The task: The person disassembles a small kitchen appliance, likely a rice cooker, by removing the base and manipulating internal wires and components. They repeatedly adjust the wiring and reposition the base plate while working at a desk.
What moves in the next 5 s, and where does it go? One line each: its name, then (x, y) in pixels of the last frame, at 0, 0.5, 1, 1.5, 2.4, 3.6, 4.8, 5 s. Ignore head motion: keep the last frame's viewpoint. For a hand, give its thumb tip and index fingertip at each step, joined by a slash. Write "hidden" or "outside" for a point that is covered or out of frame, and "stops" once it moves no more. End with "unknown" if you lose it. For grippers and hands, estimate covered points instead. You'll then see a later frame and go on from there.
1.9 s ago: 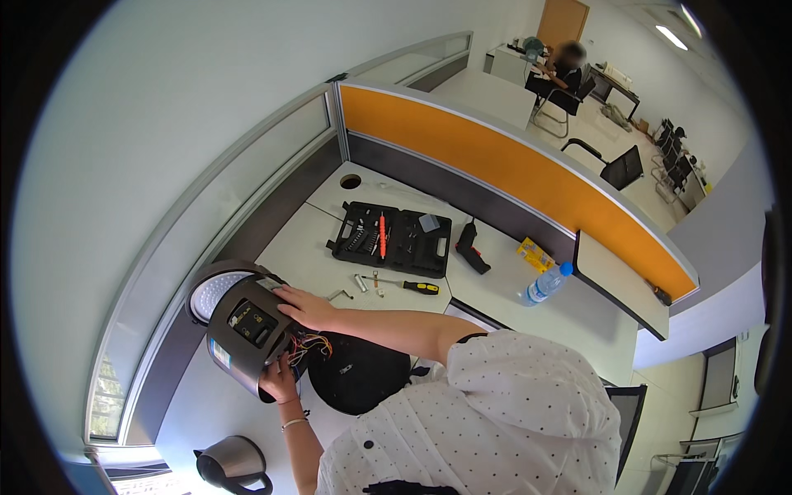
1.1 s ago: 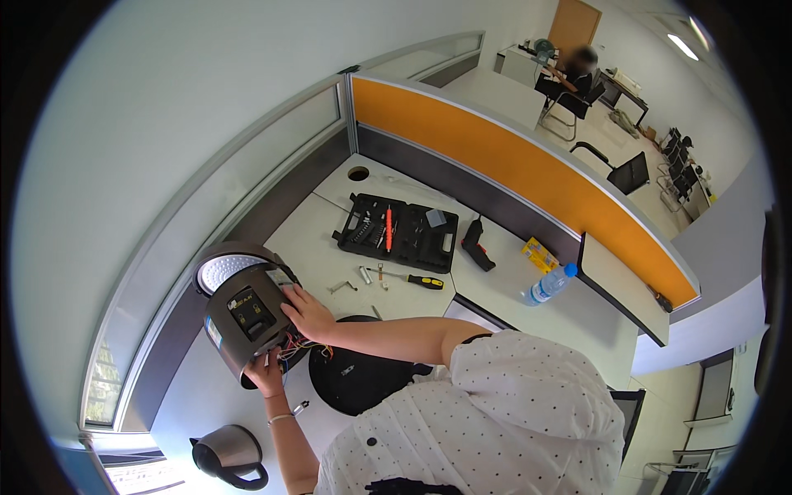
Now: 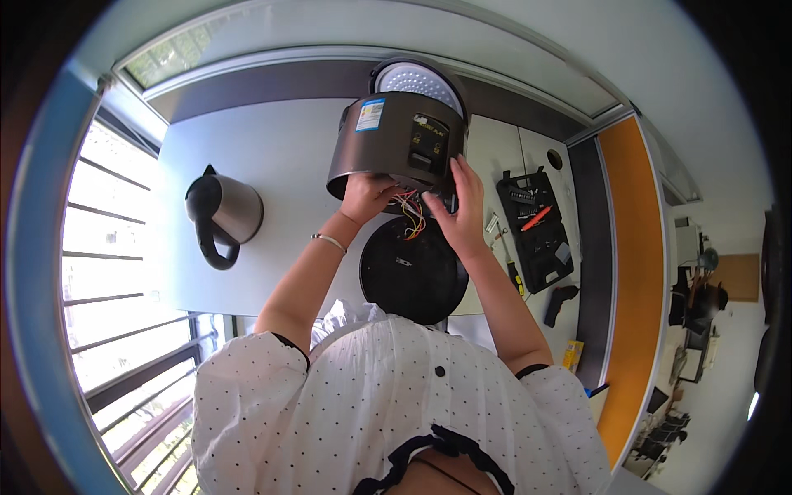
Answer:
dark brown rice cooker: (401, 139) (396, 137) (395, 137) (395, 139) (414, 132) (419, 143) (408, 139) (402, 139)
left hand: (400, 191)/(398, 182) (409, 192)/(411, 180) (405, 193)/(406, 183) (399, 193)/(396, 180) (400, 167)/(412, 149) (385, 147)/(394, 157) (402, 166)/(405, 164) (397, 197)/(386, 171)
right hand: (429, 195)/(451, 164) (421, 185)/(424, 155) (428, 171)/(424, 156) (433, 168)/(427, 155) (413, 173)/(413, 169) (399, 164)/(407, 161) (432, 171)/(430, 158) (438, 171)/(435, 153)

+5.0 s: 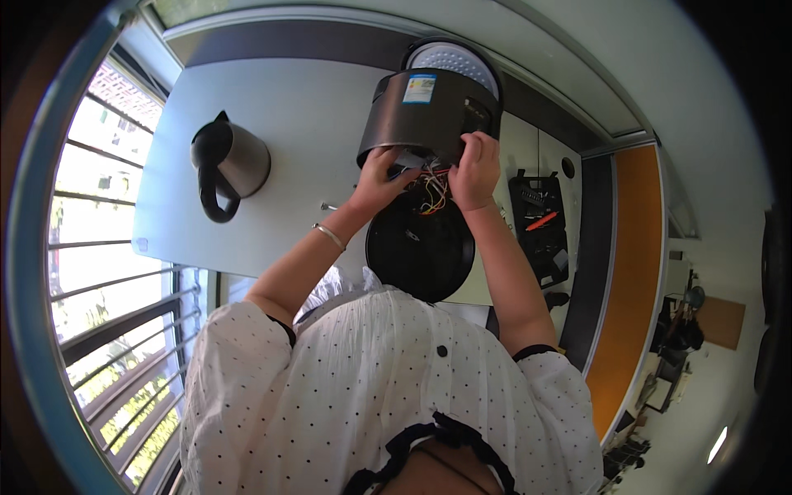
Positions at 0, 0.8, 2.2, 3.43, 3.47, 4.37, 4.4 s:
round black base plate: (420, 245) (402, 237) (362, 224) stops
left hand: (416, 173)/(409, 145) (358, 223)/(357, 214) (429, 148)/(437, 147) (422, 152)/(433, 147) (422, 152)/(433, 148) (420, 155)/(428, 154) (419, 154)/(427, 154)
right hand: (462, 155)/(464, 136) (463, 134)/(471, 115) (436, 144)/(454, 134) (470, 111)/(487, 98) (469, 110)/(487, 98) (473, 126)/(484, 111) (472, 130)/(485, 115)

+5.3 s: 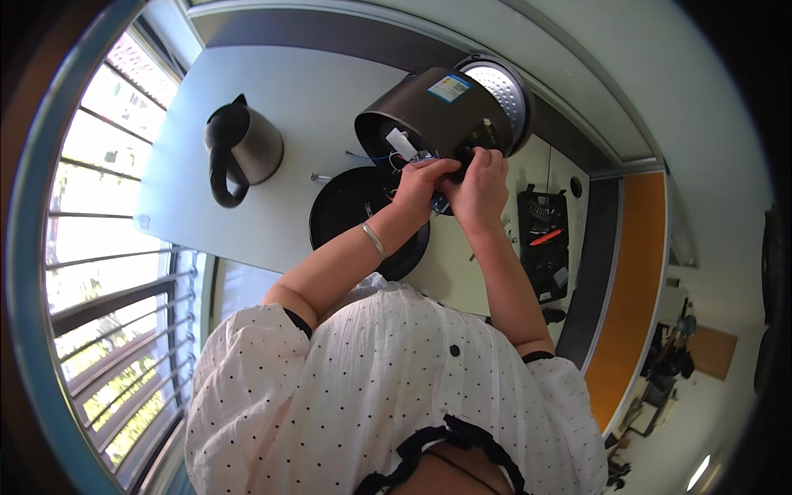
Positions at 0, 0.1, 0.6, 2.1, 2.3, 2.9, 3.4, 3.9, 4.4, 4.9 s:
bundle of colored wires: (398, 173) (398, 173) (398, 173) (414, 177) (419, 182) (428, 183) (417, 182) (422, 173) (430, 174) (432, 174)
left hand: (449, 163)/(456, 164) (452, 166)/(459, 165) (454, 166)/(461, 162) (408, 168)/(412, 162) (433, 167)/(434, 161) (449, 171)/(444, 169) (417, 168)/(418, 169) (434, 179)/(440, 185) (446, 188)/(438, 191) (443, 188)/(439, 184)
right hand: (449, 177)/(474, 155) (452, 173)/(476, 156) (453, 167)/(475, 153) (462, 167)/(481, 157) stops

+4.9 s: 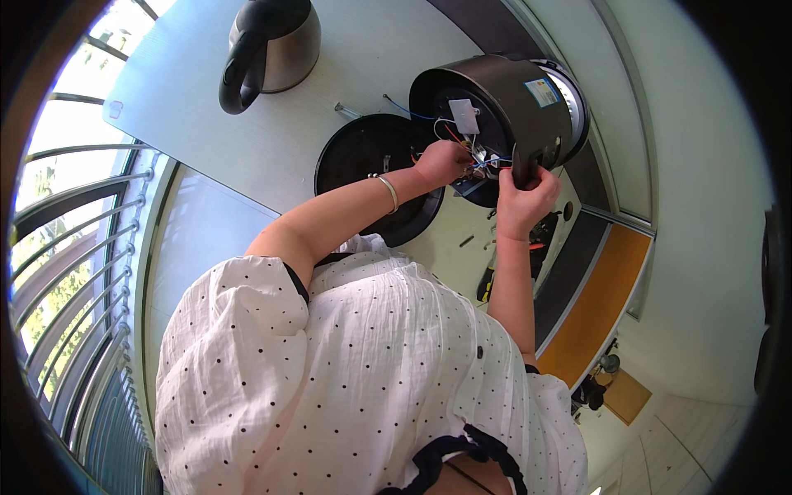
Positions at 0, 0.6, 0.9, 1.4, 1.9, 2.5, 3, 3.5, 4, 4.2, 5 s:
dark brown rice cooker: (501, 121) (500, 120) (500, 120) (500, 119) (503, 121) (505, 118) (527, 120) (529, 133) stops
bundle of colored wires: (470, 156) (469, 156) (457, 155) (469, 160) (469, 160) (469, 160) (452, 170) (444, 169) stops
left hand: (471, 173)/(467, 167) (466, 175)/(463, 167) (439, 183)/(435, 174) (447, 396)/(519, 416) (438, 494)/outside (479, 144)/(483, 134) (467, 157)/(463, 150) (463, 142)/(463, 137) (464, 142)/(464, 132) (463, 140)/(462, 134) (455, 137)/(459, 133)

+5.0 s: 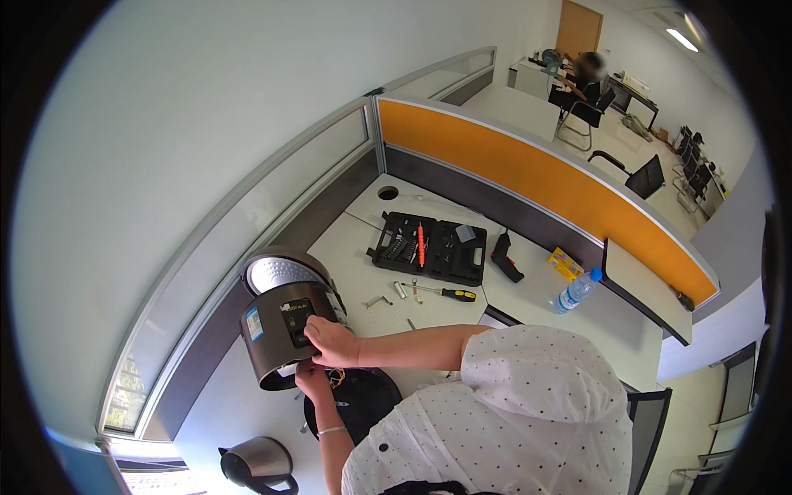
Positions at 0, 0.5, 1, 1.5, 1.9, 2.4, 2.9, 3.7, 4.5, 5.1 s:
dark brown rice cooker: (287, 323) (285, 323) (285, 324) (285, 325) (283, 326) (284, 325) (284, 323) (285, 323) (277, 333) (280, 341)
left hand: (315, 358)/(312, 353) (313, 359)/(311, 358) (315, 359)/(313, 359) (313, 359)/(311, 361) (312, 360)/(311, 362) (314, 358)/(312, 352) (314, 360)/(314, 353) (315, 358)/(315, 350) (326, 349)/(325, 345) (325, 347)/(330, 345)

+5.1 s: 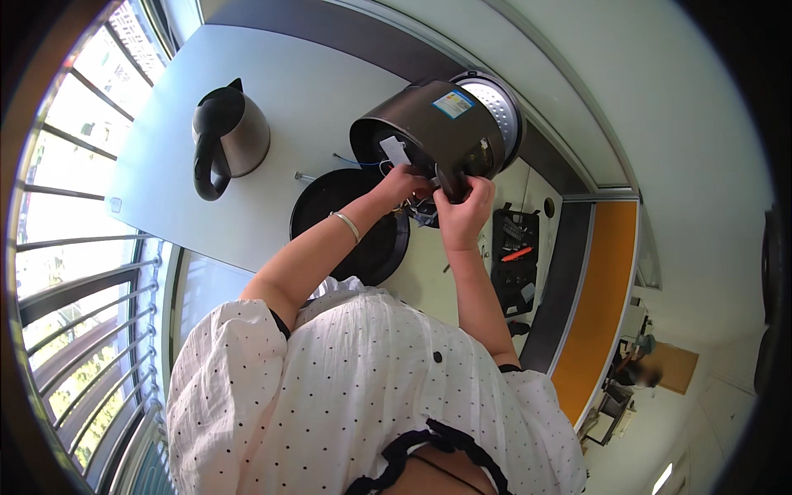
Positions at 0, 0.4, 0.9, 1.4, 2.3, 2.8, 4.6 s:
bundle of colored wires: (413, 200) (425, 193) (426, 190) (420, 201) stops

